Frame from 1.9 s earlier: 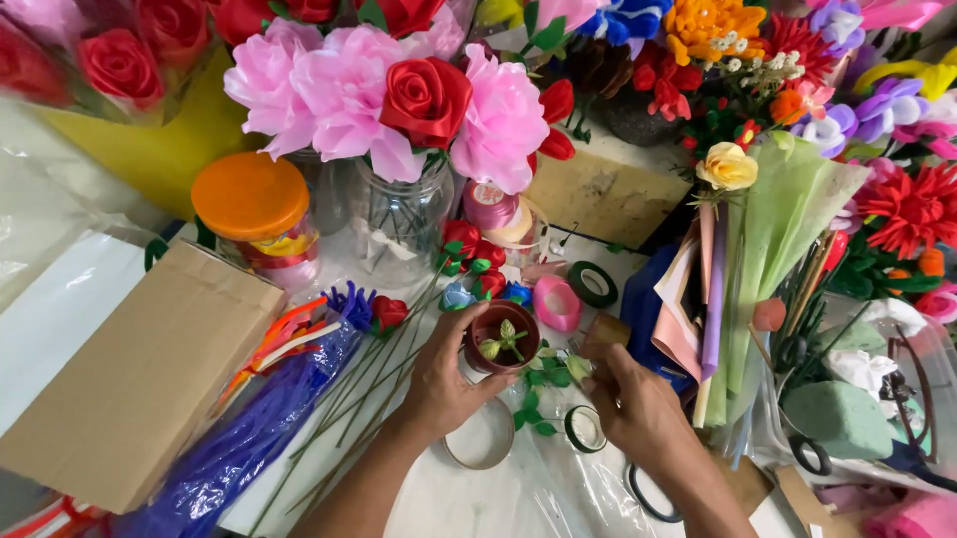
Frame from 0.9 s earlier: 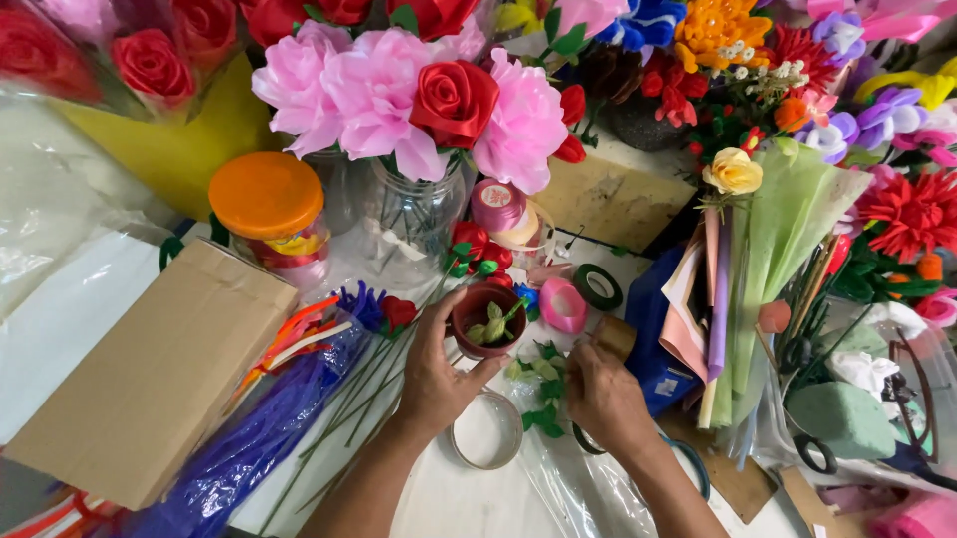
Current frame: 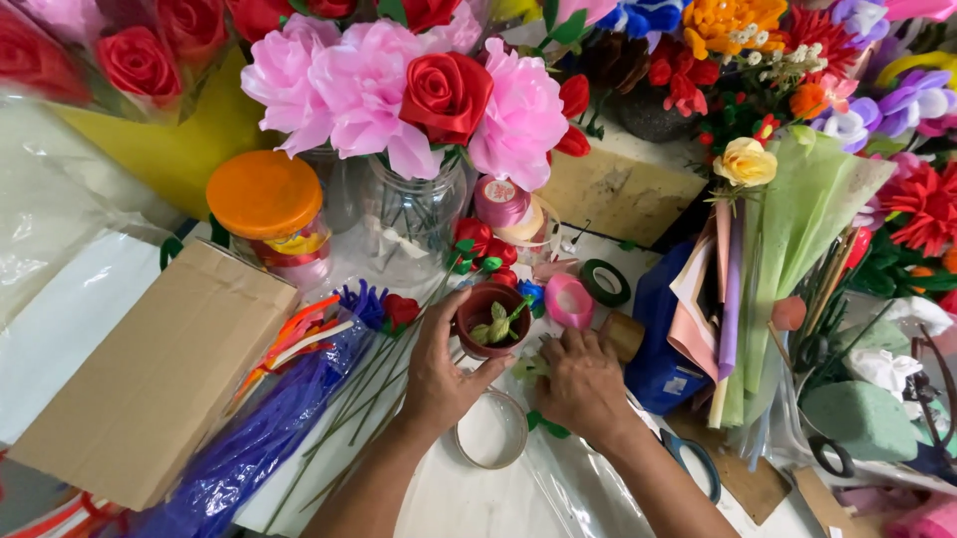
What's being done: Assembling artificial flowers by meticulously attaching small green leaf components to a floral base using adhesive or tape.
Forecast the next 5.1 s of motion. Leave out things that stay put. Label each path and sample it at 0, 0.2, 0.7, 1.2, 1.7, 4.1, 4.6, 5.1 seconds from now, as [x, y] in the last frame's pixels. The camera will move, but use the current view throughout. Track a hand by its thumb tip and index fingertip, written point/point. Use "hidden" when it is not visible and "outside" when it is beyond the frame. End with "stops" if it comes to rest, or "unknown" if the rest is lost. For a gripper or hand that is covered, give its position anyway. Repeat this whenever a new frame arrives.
small brown plastic pot: [492, 320] [493, 321] [493, 320] [496, 323] [503, 326] hidden hidden [643, 420]
pale green flower bud: hidden hidden hidden [525, 368] [577, 319] hidden hidden hidden
left hand: [515, 354]/[467, 287] [515, 354]/[467, 287] [516, 354]/[467, 288] [517, 357]/[473, 291] [520, 362]/[481, 294] [649, 249]/[640, 237] [610, 222]/[619, 249] [562, 296]/[582, 310]
right hand: [545, 382]/[547, 360] [549, 373]/[548, 357] [546, 376]/[544, 366] [540, 380]/[537, 360] [573, 333]/[570, 322] unknown

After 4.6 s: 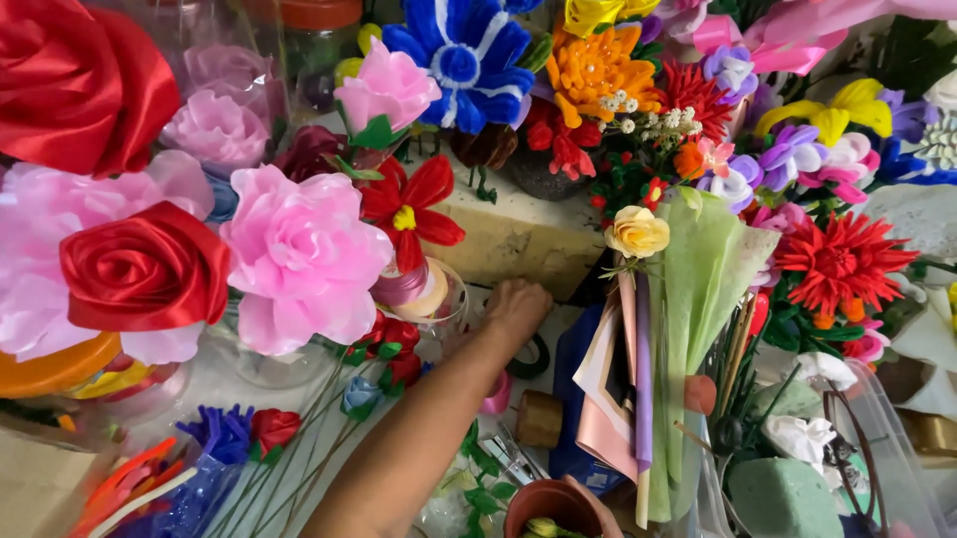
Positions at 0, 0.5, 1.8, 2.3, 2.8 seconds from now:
small brown plastic pot: hidden outside [569, 314] [572, 298] [549, 312]
left hand: [519, 288]/[529, 319] [460, 396]/[483, 412] [537, 340]/[568, 276] [555, 308]/[563, 274] [513, 325]/[521, 324]

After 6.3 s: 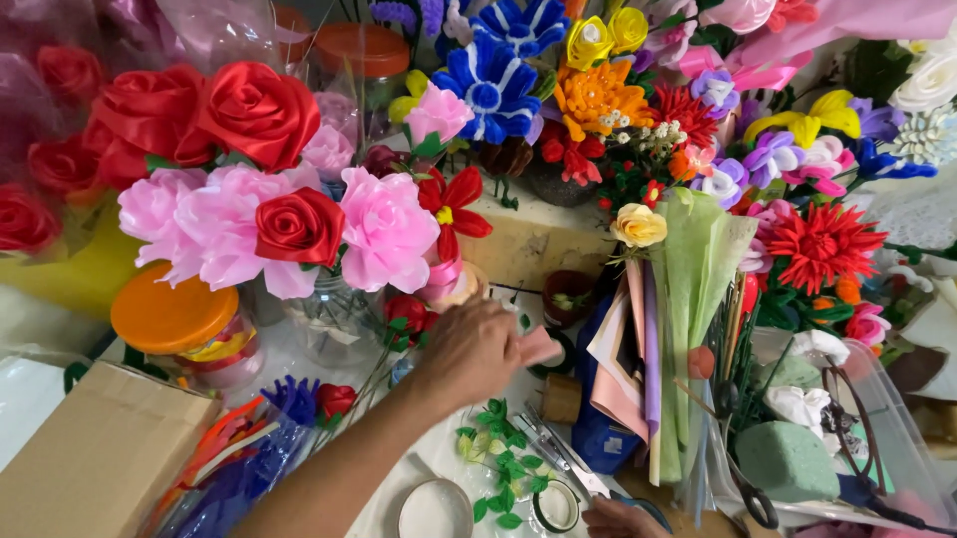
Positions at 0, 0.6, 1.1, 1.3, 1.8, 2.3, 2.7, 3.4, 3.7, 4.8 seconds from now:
pale pink paper scrap: [537, 347] [597, 507] [786, 404] hidden hidden hidden hidden hidden hidden hidden
tiny red bud sprig: hidden [494, 359] [495, 387] [482, 350] [439, 320] hidden hidden [445, 418] stops
left hand: [517, 342]/[509, 349] [553, 491]/[539, 481] [500, 400]/[498, 390] [487, 357]/[489, 346] [445, 327]/[448, 322] [423, 327]/[447, 326] [452, 381]/[459, 353] [437, 363]/[447, 340] [451, 378]/[449, 342] [517, 436]/[532, 400]
right hand: [610, 530]/[595, 500] [625, 492]/[607, 484] [814, 413]/[786, 408] [764, 409]/[757, 421] [501, 392]/[502, 357] [503, 357]/[499, 347] [494, 386]/[488, 368] [494, 354]/[490, 328] [494, 310]/[509, 286] [588, 534]/[576, 507]

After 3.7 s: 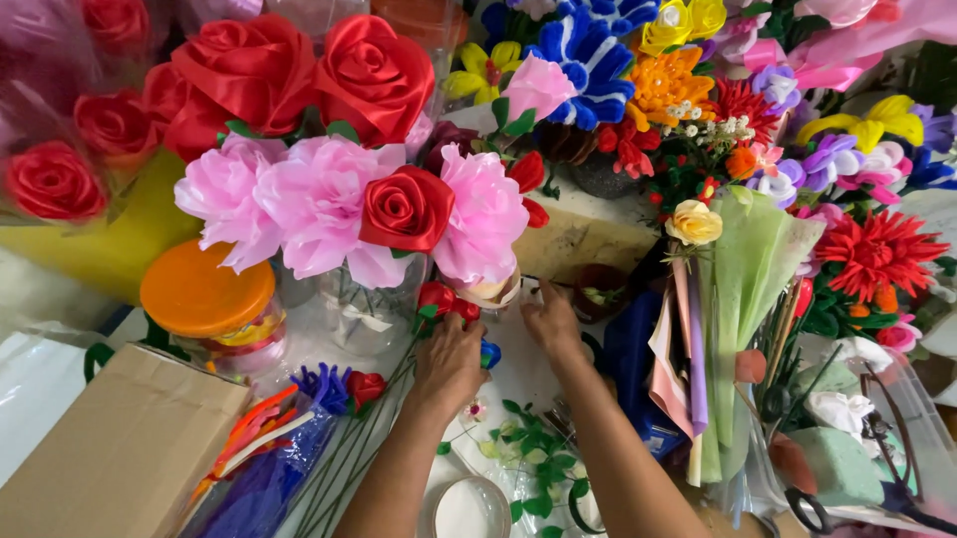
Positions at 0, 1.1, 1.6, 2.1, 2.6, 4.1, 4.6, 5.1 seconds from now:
silver metal stapler: [583, 436] [583, 436] [583, 436] [618, 441] [880, 410] hidden hidden [833, 396]
large white tape roll: [471, 510] [471, 510] [471, 510] [471, 510] [471, 510] [474, 522] [496, 428] [501, 478]
left hand: [482, 370]/[480, 332] [552, 431]/[565, 395] [531, 394]/[569, 394] [613, 502]/[653, 443] [504, 479]/[511, 425] outside/[487, 478] [514, 475]/[503, 392] [521, 528]/[495, 432]
right hand: [526, 301]/[539, 277] [630, 533]/[615, 505] [633, 512]/[621, 483] [642, 480]/[647, 453] [889, 441]/[879, 395] [853, 395]/[881, 360] outside/[677, 496] outside/[613, 527]

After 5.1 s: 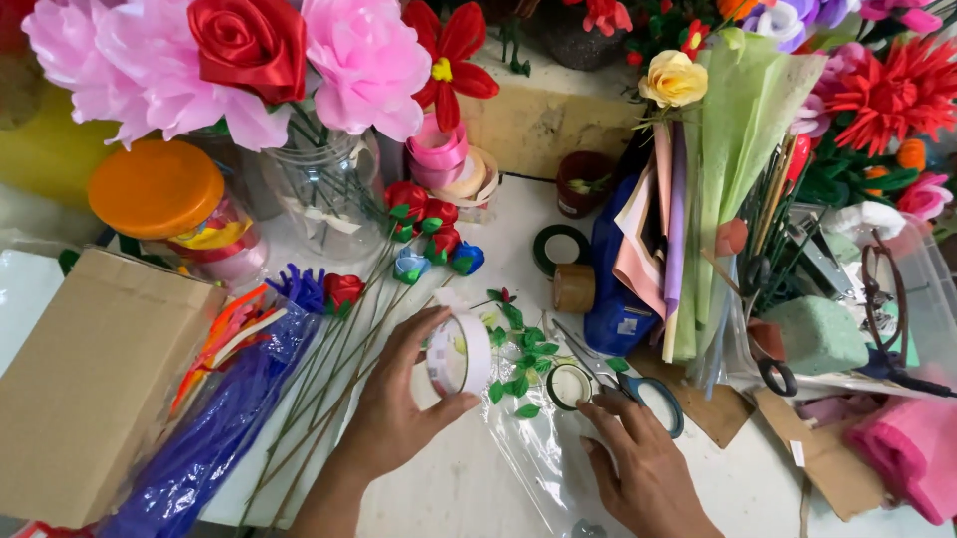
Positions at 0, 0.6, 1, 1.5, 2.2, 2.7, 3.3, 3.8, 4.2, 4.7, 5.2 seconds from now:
large white tape roll: [458, 356] [403, 417] [431, 394] stops
clear plastic sleeve: [546, 441] [526, 405] [570, 365] [584, 337] [605, 339] [557, 374] [611, 343] [630, 290] [603, 230] [703, 198] [667, 217]
clear plastic sleeve: [531, 444] [531, 444] [531, 444] [538, 442] [417, 329] [493, 356] [595, 330] [623, 286] [596, 227] [701, 196] [666, 216]
left hand: [474, 396]/[446, 312] [436, 453]/[403, 377] [469, 431]/[428, 358] [557, 506]/[538, 448] [392, 322]/[417, 321] [432, 386]/[478, 311] [625, 342]/[625, 310] [643, 332]/[660, 307] [624, 257]/[623, 241] [711, 193]/[698, 190] [662, 217]/[652, 189]
right hand: [588, 442]/[581, 401] [545, 482]/[541, 433] [611, 417]/[583, 402] [640, 422]/[611, 393] [645, 434]/[638, 388] [559, 425]/[538, 392] [652, 426]/[625, 357] [647, 364]/[631, 336] [664, 299]/[664, 266] [724, 292]/[709, 287] [710, 293]/[710, 241]

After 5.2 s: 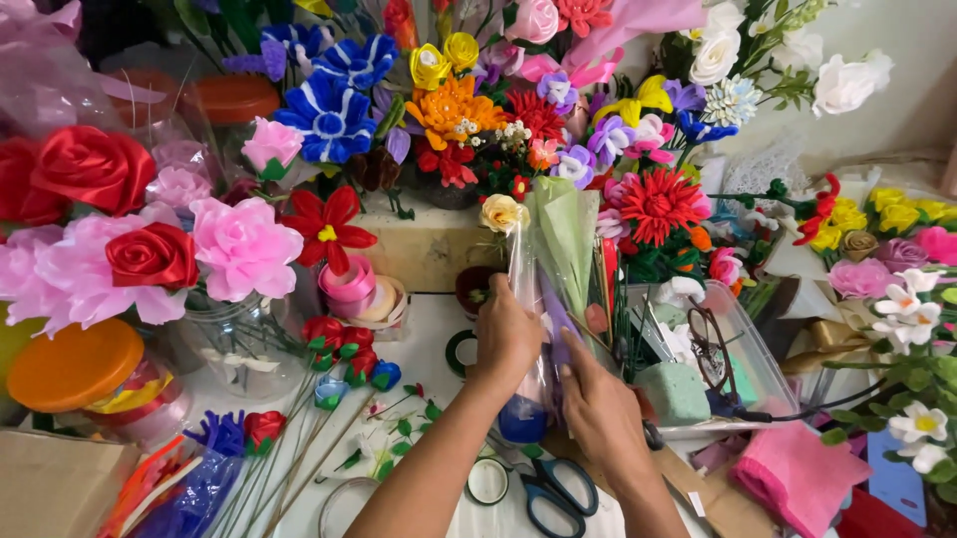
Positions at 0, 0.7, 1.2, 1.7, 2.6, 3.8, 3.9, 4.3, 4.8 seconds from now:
small thin green tape roll: [486, 481] [486, 481] [486, 481] [486, 481] [486, 481] [486, 481] [486, 481] [490, 480] [517, 522]
blue-handled scissors: [544, 481] [544, 481] [544, 481] [544, 481] [544, 481] [542, 480] [544, 477] [543, 481] [605, 525]
left hand: [527, 315]/[514, 294] [526, 339]/[528, 267] [527, 342]/[519, 307] [527, 346]/[531, 323] [572, 318]/[573, 329] [560, 305]/[540, 242] [542, 338]/[539, 284] [504, 522]/[486, 479] [498, 499]/[490, 471]
right hand: [566, 370]/[563, 328] [529, 348]/[539, 313] [532, 337]/[538, 291] [549, 324]/[549, 297] [567, 295]/[565, 270] [563, 514]/[556, 464] [562, 509]/[556, 462] [571, 516]/[557, 470] outside/[615, 518]

